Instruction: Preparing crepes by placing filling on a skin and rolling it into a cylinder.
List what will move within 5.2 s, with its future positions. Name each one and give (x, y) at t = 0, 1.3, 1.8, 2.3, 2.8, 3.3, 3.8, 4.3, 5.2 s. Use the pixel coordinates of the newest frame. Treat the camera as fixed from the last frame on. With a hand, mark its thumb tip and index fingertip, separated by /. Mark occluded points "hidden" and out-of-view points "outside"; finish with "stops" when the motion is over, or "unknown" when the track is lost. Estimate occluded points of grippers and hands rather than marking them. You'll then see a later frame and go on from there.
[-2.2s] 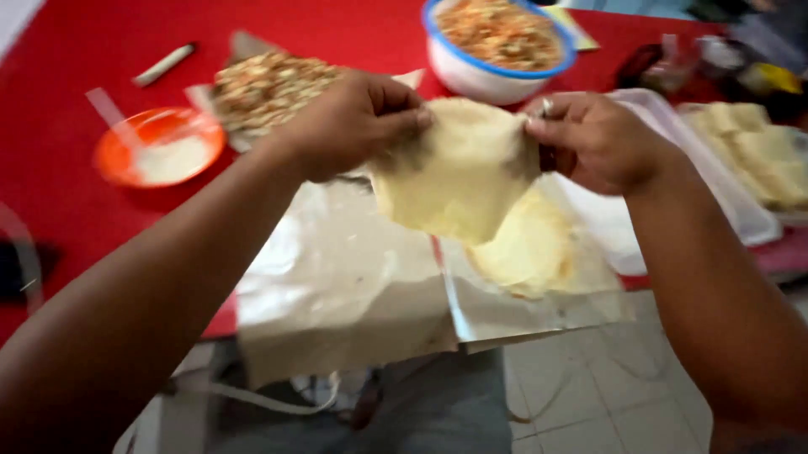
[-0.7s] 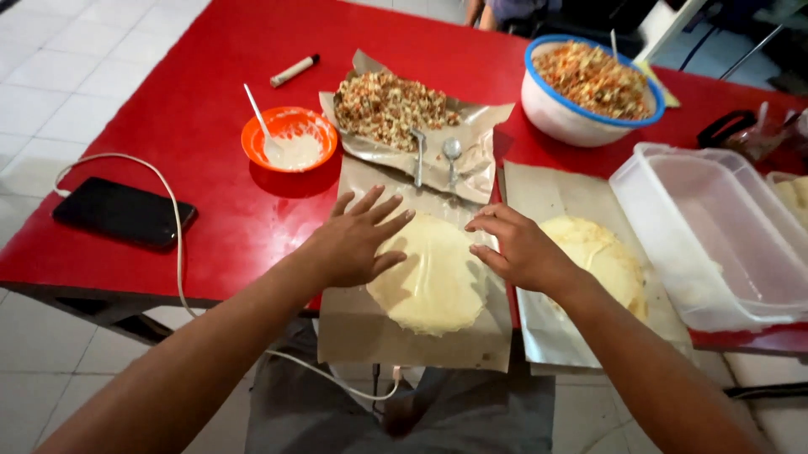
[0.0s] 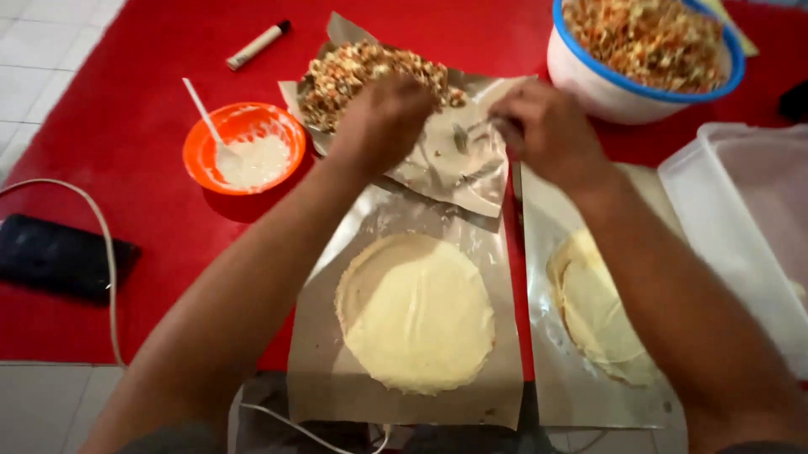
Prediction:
metal spoon: hidden hidden (342, 119) (350, 129) (346, 132) (349, 131) (343, 142) (348, 142) (354, 146)
metal spoon: (486, 126) (448, 81) (453, 113) (476, 105) (455, 141) (463, 155) (463, 287) (451, 326) (452, 329)
left hand: (422, 93)/(427, 115) (355, 127)/(359, 115) (354, 139)/(363, 130) (361, 142)/(372, 133) stops
right hand: (493, 122)/(490, 116) (475, 102)/(459, 89) (486, 132)/(469, 118) (502, 113)/(494, 108) (487, 147)/(471, 141) (482, 157)/(478, 150) (497, 289)/(482, 281) (501, 352)/(491, 333) (502, 352)/(489, 333)

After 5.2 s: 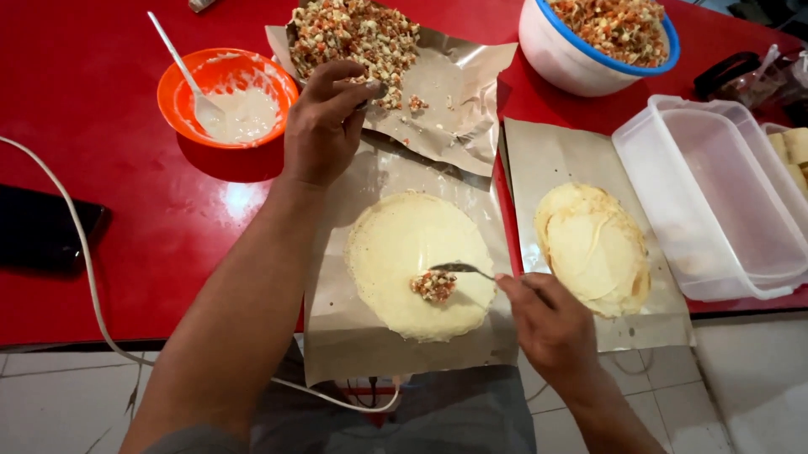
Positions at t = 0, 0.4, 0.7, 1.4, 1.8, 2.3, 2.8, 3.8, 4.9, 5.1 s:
metal spoon: (374, 93) (372, 93) (372, 93) (359, 70) (369, 70) (364, 45) (477, 269) (414, 283) (415, 274) (393, 271)
metal spoon: (478, 271) (483, 287) (488, 279) (464, 71) (434, 93) (478, 115) (472, 263) (501, 329) (479, 300) (473, 291)
left hand: (366, 98)/(378, 89) (365, 100)/(377, 90) (367, 99)/(376, 91) (351, 91)/(367, 81) (362, 88)/(379, 80) (354, 72)/(371, 62) (454, 336)/(466, 310) (406, 293)/(415, 291) (401, 279)/(412, 278) (370, 277)/(383, 277)
right hand: (512, 294)/(501, 278) (517, 310)/(507, 291) (519, 303)/(511, 283) (492, 75)/(478, 69) (435, 99)/(434, 97) (497, 112)/(490, 108) (488, 261)/(482, 263) (529, 342)/(524, 334) (508, 310)/(504, 304) (500, 292)/(494, 291)

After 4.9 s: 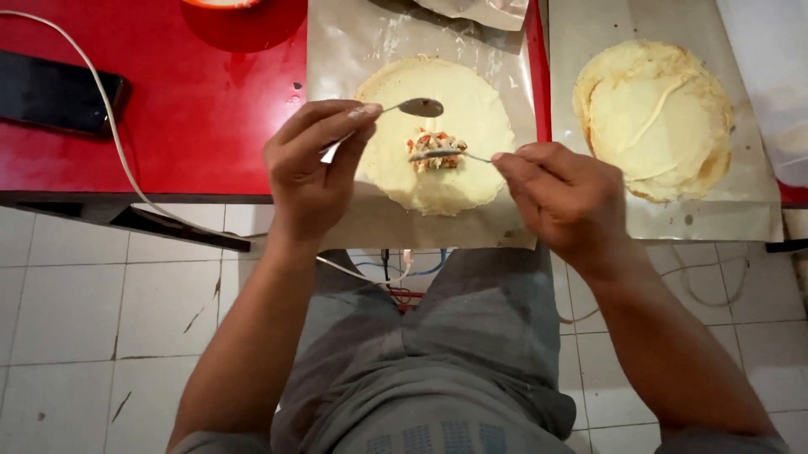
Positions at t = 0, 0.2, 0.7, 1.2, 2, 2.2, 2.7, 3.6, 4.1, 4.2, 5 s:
metal spoon: (383, 111) (354, 104) (346, 131) (336, 145) (349, 151) (342, 142) (333, 127) (363, 153) (428, 196) (457, 201) (347, 132)
metal spoon: (470, 155) (462, 143) (478, 141) (448, 195) (475, 144) (485, 114) (462, 146) (509, 156) (502, 158) (502, 167) (480, 145)
left hand: (370, 120)/(377, 112) (333, 113)/(338, 105) (329, 136)/(330, 129) (318, 150)/(314, 144) (330, 156)/(327, 148) (324, 144)/(324, 140) (316, 131)/(314, 122) (347, 151)/(345, 142) (428, 234)/(426, 227) (454, 240)/(457, 241) (340, 167)/(346, 167)
right hand: (503, 166)/(498, 159) (492, 142)/(486, 143) (505, 138)/(497, 138) (477, 206)/(469, 194) (496, 150)/(491, 140) (506, 122)/(499, 116) (486, 138)/(480, 137) (540, 156)/(529, 144) (529, 156)/(522, 148) (528, 164)/(520, 157) (525, 148)/(515, 143)

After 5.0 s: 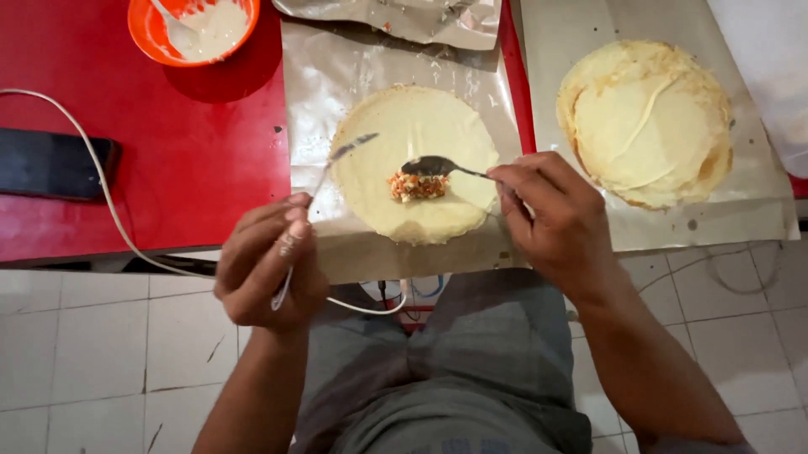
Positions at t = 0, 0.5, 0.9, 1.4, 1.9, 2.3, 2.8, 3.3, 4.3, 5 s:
round pale yellow crepe skin: (414, 164) (414, 164) (414, 164) (413, 181) (414, 182) (391, 182) (383, 164) (384, 153) (414, 180) (404, 170)
metal spoon: (319, 184) outside outside (392, 14) stops
metal spoon: (465, 170) outside outside outside stops
left hand: (309, 228)/(313, 229) outside (384, 12)/outside (488, 178)/(503, 182) (481, 170)/(492, 173) (408, 156)/(421, 159) (316, 159)/(333, 160) (327, 192)/(343, 183) (415, 151)/(438, 156) outside
right hand: (502, 180)/(490, 176) (473, 31)/outside (549, 250)/(544, 207) (532, 271)/(520, 241) (467, 265)/(466, 221) (426, 262)/(419, 221) (382, 251)/(379, 232) (392, 226)/(377, 213) (405, 262)/(404, 222) (464, 137)/(457, 128)

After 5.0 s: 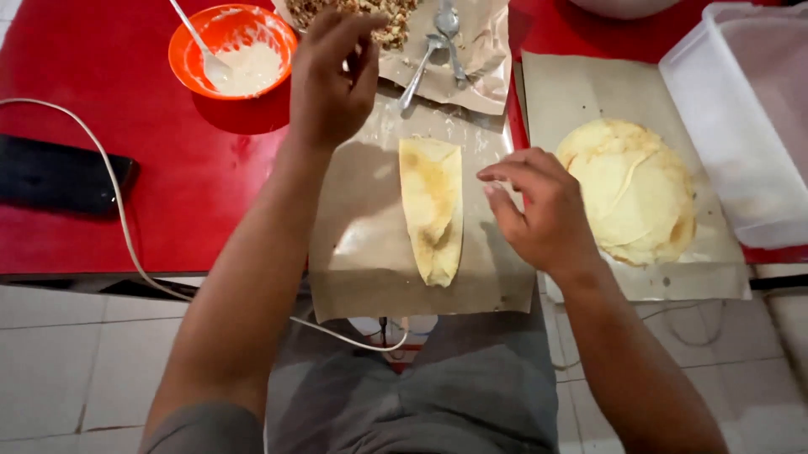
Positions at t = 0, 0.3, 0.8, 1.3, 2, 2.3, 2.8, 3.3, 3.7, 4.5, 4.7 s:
left hand: (369, 43)/(385, 25) (346, 64)/(357, 42) (360, 74)/(372, 49) (379, 93)/(392, 80) (397, 102)/(396, 69) (395, 109)/(389, 76) (375, 106)/(386, 79) (371, 88)/(374, 57) (366, 89)/(373, 57) (360, 78)/(362, 44) (352, 71)/(354, 34)
right hand: (490, 185)/(483, 177) (444, 188)/(443, 177) (441, 175)/(442, 173) (444, 184)/(442, 178) (367, 65)/(330, 52) (292, 60)/(245, 70) outside (537, 151)/(446, 153) (524, 136)/(442, 138) (489, 106)/(402, 114) (478, 125)/(394, 123)

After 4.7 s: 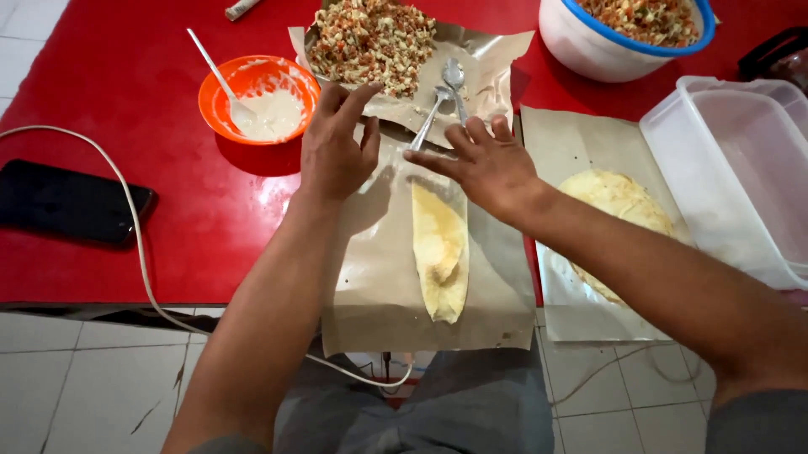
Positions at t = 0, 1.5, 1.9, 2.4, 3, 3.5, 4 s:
left hand: (369, 115)/(375, 85) (368, 122)/(363, 85) (352, 109)/(343, 62) (351, 109)/(341, 60) (355, 109)/(345, 58) (339, 89)/(332, 36) (417, 311)/(425, 304)
right hand: (481, 169)/(404, 163) outside (484, 187)/(417, 192) (468, 180)/(412, 171) (467, 207)/(429, 182) (493, 207)/(465, 184) (478, 309)/(472, 289)

